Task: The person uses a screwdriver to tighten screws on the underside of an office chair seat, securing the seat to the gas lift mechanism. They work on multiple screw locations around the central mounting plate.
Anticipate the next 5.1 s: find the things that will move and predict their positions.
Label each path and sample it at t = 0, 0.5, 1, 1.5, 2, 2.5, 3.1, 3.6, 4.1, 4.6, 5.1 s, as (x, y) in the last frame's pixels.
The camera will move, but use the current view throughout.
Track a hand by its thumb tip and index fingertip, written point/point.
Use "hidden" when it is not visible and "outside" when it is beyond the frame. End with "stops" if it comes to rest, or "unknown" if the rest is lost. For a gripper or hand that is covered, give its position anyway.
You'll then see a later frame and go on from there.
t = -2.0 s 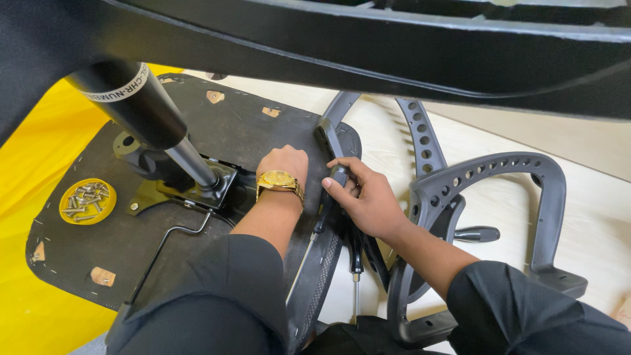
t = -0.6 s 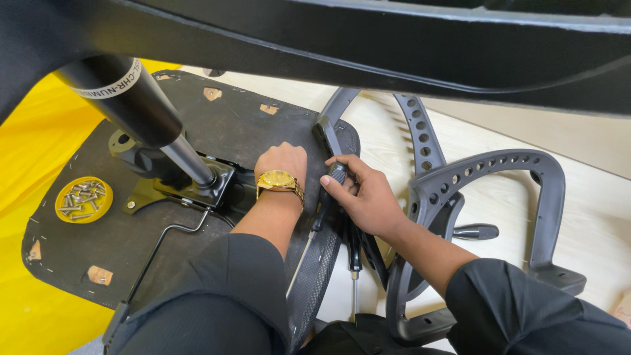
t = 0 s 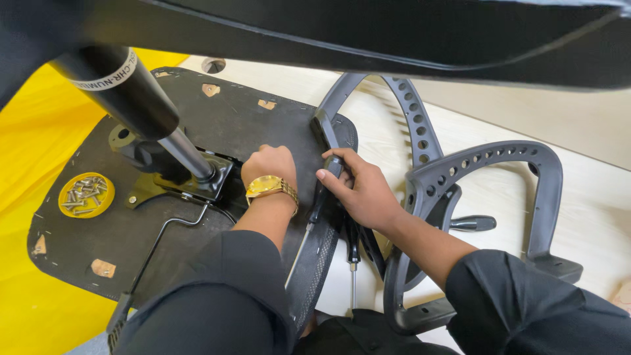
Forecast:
black-handled screwdriver: (317, 210) (317, 210) (315, 223) (309, 263) (271, 320) (202, 332) (192, 342) (189, 347) (153, 307) (121, 277) (150, 266)
silver screw: hidden (293, 185) (276, 248) (266, 283) (257, 330) (183, 330) (171, 341) (173, 340) (150, 297) (135, 259) (144, 255)
left hand: (279, 164)/(278, 163) (295, 189)/(285, 197) (274, 256)/(274, 260) (264, 295)/(265, 301) (251, 337)/(261, 347) (179, 342)/(191, 353) (166, 354)/outside (170, 354)/outside (144, 303)/(169, 313) (125, 268)/(141, 276) (135, 263)/(146, 271)
right hand: (322, 178)/(327, 162) (331, 169)/(330, 157) (345, 182)/(338, 167) (339, 223)/(333, 206) (282, 288)/(290, 255) (210, 302)/(227, 264) (195, 309)/(211, 267) (181, 317)/(204, 269) (154, 272)/(183, 244) (131, 250)/(161, 223) (162, 241)/(190, 217)

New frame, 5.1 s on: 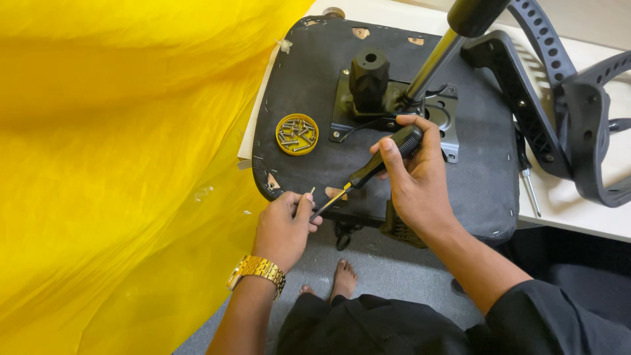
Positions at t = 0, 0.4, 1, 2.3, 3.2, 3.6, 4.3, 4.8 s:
black-handled screwdriver: (361, 177) (365, 175) (355, 175) (377, 157) (358, 79) (355, 79) (368, 86) (366, 102)
silver screw: (312, 191) (316, 185) (299, 163) (297, 143) hidden hidden hidden hidden
left hand: (311, 197)/(312, 209) (313, 190)/(313, 201) (295, 166)/(292, 167) (293, 148)/(291, 146) (316, 158)/(328, 133) (315, 157)/(325, 136) (314, 159)/(323, 139) (314, 161)/(323, 142)
right hand: (385, 142)/(397, 121) (390, 145)/(402, 121) (382, 137)/(393, 125) (415, 112)/(434, 88) (368, 64)/(399, 12) (365, 68)/(395, 25) (381, 72)/(414, 31) (378, 81)/(409, 42)

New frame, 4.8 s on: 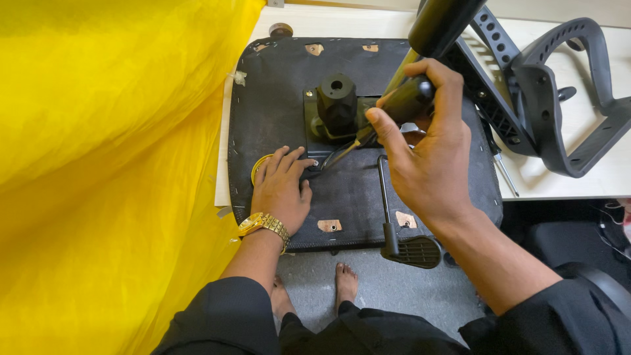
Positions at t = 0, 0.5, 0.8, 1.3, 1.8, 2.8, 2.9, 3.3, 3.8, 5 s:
black-handled screwdriver: (369, 134) (360, 120) (366, 124) (356, 114) (332, 95) (312, 100) (305, 79) (314, 99) (322, 112) (336, 109)
left hand: (305, 184)/(310, 163) (305, 183)/(310, 163) (304, 183)/(311, 162) (305, 183)/(309, 159) (303, 182)/(310, 157) (301, 184)/(307, 158) (301, 184)/(307, 158) (300, 186)/(309, 156) (302, 183)/(309, 156) (302, 183)/(305, 149)
right hand: (376, 111)/(408, 73) (361, 101)/(401, 63) (362, 99)/(411, 77) (364, 88)/(390, 57) (311, 89)/(340, 58) (302, 91)/(307, 72) (290, 90)/(299, 72) (305, 64)/(309, 56) (317, 75)/(346, 70) (375, 108)/(373, 75)

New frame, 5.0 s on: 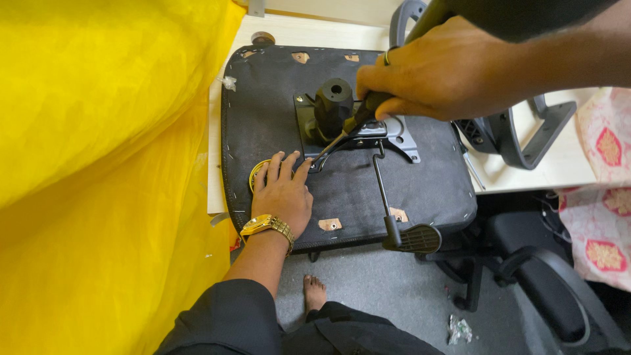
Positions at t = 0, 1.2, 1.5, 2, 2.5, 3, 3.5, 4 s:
right hand: (393, 121)/(387, 92) (385, 121)/(374, 98) (377, 104)/(373, 90) (379, 107)/(366, 91) (353, 100)/(346, 91) (367, 94)/(351, 68) (360, 108)/(347, 80) (342, 104)/(345, 94)

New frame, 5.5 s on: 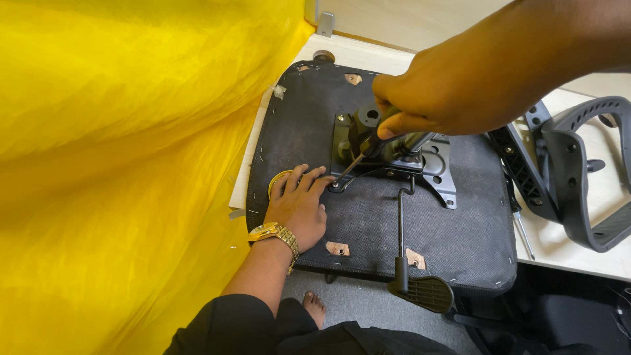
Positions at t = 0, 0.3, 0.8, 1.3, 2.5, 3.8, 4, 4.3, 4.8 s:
black-handled screwdriver: (371, 144) (368, 145) (368, 139) (363, 142) (354, 149) (342, 144) (337, 148) (328, 145) (309, 142)
silver screw: (335, 184) (335, 184) (335, 182) (338, 180) (331, 179) (327, 179) (327, 184) (324, 191) (313, 189)
left hand: (321, 208)/(329, 179) (321, 209)/(330, 176) (320, 209)/(328, 182) (321, 210)/(328, 182) (320, 208)/(328, 180) (321, 215)/(328, 185) stops
right hand: (384, 125)/(375, 98) (388, 124)/(373, 96) (395, 136)/(374, 105) (388, 131)/(363, 98) (380, 127)/(342, 91) (348, 144)/(314, 108) (363, 146)/(311, 108) (334, 140)/(305, 114) (283, 136)/(266, 108)

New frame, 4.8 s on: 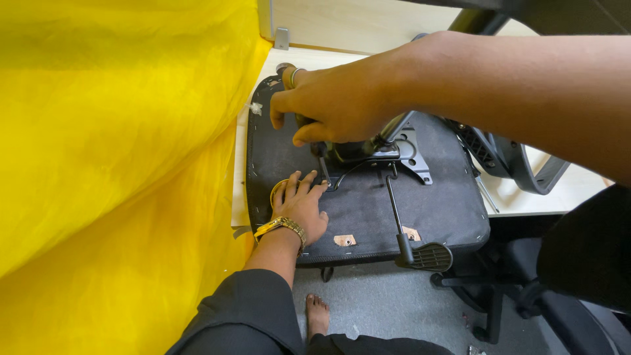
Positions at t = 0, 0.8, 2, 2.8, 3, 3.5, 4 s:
black-handled screwdriver: (318, 148) (340, 129) (358, 138) (325, 138) (332, 133) (339, 131) (343, 134)
silver screw: (329, 185) (328, 178) (331, 167) (310, 161) (313, 161) (319, 161) (321, 165)
right hand: (300, 147)/(276, 127) (336, 109)/(330, 85) (351, 144)/(362, 110) (323, 139)/(315, 111) (332, 125)/(335, 102) (328, 130)/(337, 103) (332, 136)/(346, 104)

